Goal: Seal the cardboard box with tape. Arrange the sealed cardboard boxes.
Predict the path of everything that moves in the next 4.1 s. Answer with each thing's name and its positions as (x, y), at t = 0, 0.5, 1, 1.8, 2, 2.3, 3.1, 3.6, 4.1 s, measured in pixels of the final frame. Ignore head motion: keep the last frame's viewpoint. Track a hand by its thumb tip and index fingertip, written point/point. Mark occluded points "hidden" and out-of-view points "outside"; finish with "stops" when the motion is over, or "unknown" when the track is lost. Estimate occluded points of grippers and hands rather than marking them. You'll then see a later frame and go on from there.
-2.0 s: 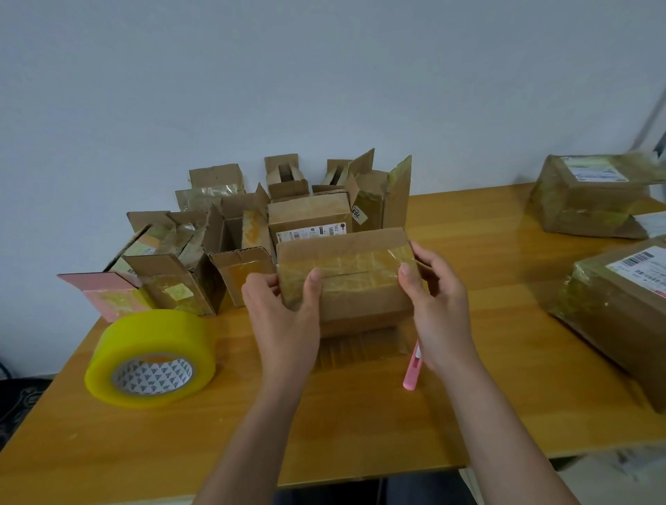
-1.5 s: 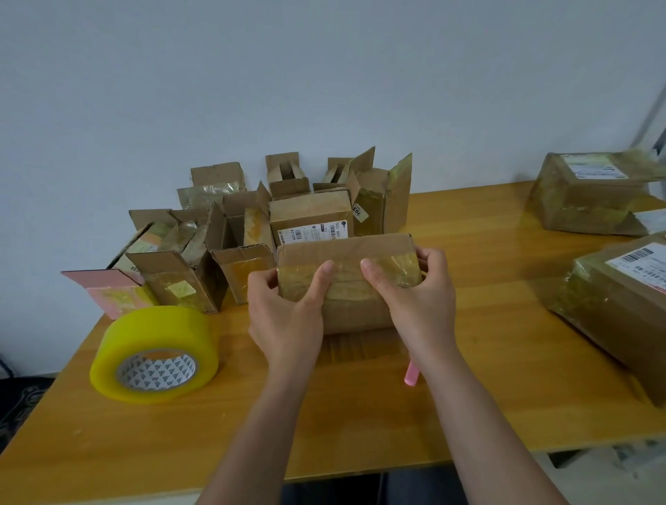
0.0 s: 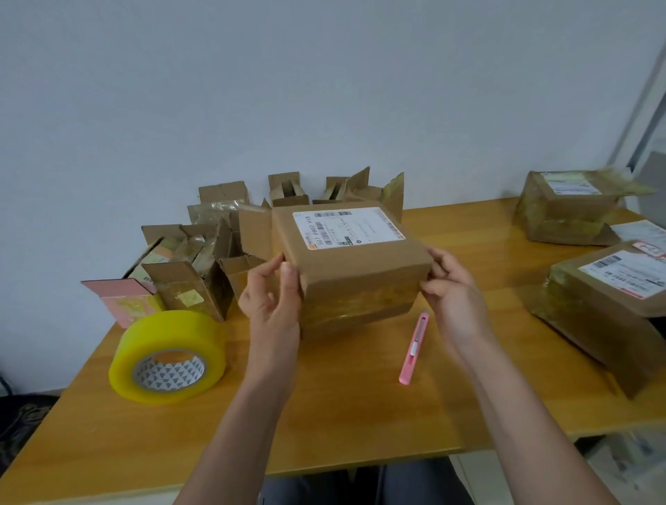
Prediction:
tall cardboard box with yellow tape and shipping label: (352, 266) (358, 291) (377, 284) (435, 235) (433, 228) (439, 221) (441, 210) stops
oblong cardboard box with white label and slit top: (302, 239) (302, 239) (302, 239) (302, 239) (302, 239) (302, 239) (313, 236) (320, 249) (329, 249)
left hand: (291, 262)/(290, 249) (326, 298)/(316, 265) (354, 300)/(344, 259) (371, 232)/(370, 235) (370, 216)/(367, 217) (372, 217)/(371, 211) (329, 240)/(328, 247) (313, 244)/(294, 227) (337, 255)/(304, 232)
right hand: (420, 279)/(411, 246) (400, 271)/(394, 257) (390, 273)/(402, 244) (445, 232)/(456, 216) (447, 225)/(454, 204) (455, 218)/(459, 196) (356, 240)/(345, 207) (380, 237)/(363, 229) (355, 258)/(346, 222)

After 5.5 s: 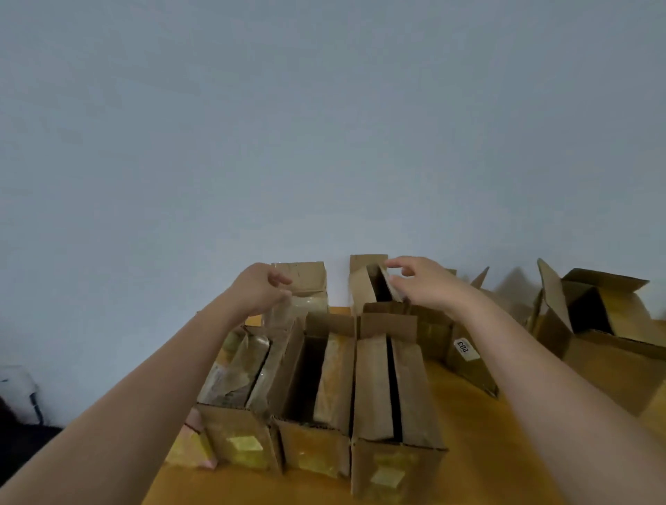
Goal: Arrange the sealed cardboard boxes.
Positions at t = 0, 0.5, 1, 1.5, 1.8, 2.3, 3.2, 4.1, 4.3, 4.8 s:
tall cardboard box with yellow tape and shipping label: (601, 342) (601, 342) (601, 342) (601, 342) (601, 342) (601, 342) (601, 342) (604, 351) (604, 351) (526, 324)
small cardboard box with glossy taped flaps: (297, 297) (290, 296) (271, 295) (275, 287) stops
small narrow open cardboard box: (373, 286) (370, 289) (329, 291) (331, 287) (326, 281) stops
small narrow open cardboard box: (432, 325) (432, 325) (432, 325) (432, 325) (435, 306) (382, 291) stops
small cardboard box with number sticker: (484, 349) (484, 349) (484, 349) (484, 349) (484, 349) (484, 349) (495, 342) (435, 315) stops
left hand: (287, 292)/(289, 281) (257, 291)/(270, 290) (246, 296)/(252, 293) (306, 270)/(322, 254) (363, 272)/(376, 262) (356, 282)/(367, 272) (409, 293)/(401, 264) (559, 294)/(560, 294) (574, 308)/(555, 327) (496, 296)/(480, 270)
right hand: (389, 273)/(381, 256) (382, 289)/(373, 283) (345, 285)/(343, 269) (397, 292)/(407, 270) (441, 310)/(426, 311) (391, 308)/(378, 304) (461, 306)/(474, 272) (612, 310)/(638, 303) (617, 330)/(627, 314) (562, 292)/(555, 286)

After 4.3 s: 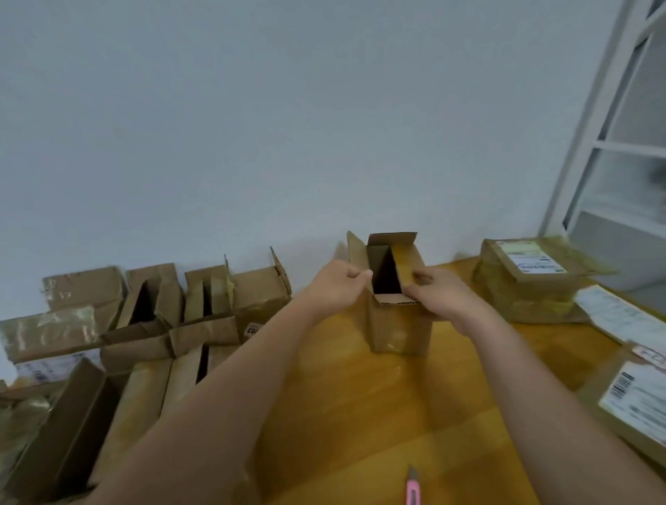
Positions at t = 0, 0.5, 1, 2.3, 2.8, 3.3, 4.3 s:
tall cardboard box with yellow tape and shipping label: (398, 302) (338, 296) (351, 312) stops
large cardboard box with red-and-white label: (630, 401) (630, 401) (630, 401) (530, 367) (316, 378) (291, 404) (291, 404)
tape-wrapped cardboard box with green-and-white label: (533, 278) (533, 278) (533, 278) (533, 278) (533, 278) (533, 278) (515, 268)
left hand: (367, 272)/(350, 293) (309, 276)/(297, 254) (471, 322)/(457, 291) (540, 373)/(529, 406) (287, 409)/(260, 367) (415, 326)/(405, 269) (506, 299)/(497, 267)
right hand: (401, 282)/(412, 266) (354, 261)/(358, 255) (526, 294)/(543, 259) (613, 420)/(651, 342) (380, 385)/(363, 317) (463, 316)/(466, 289) (540, 266)/(540, 261)

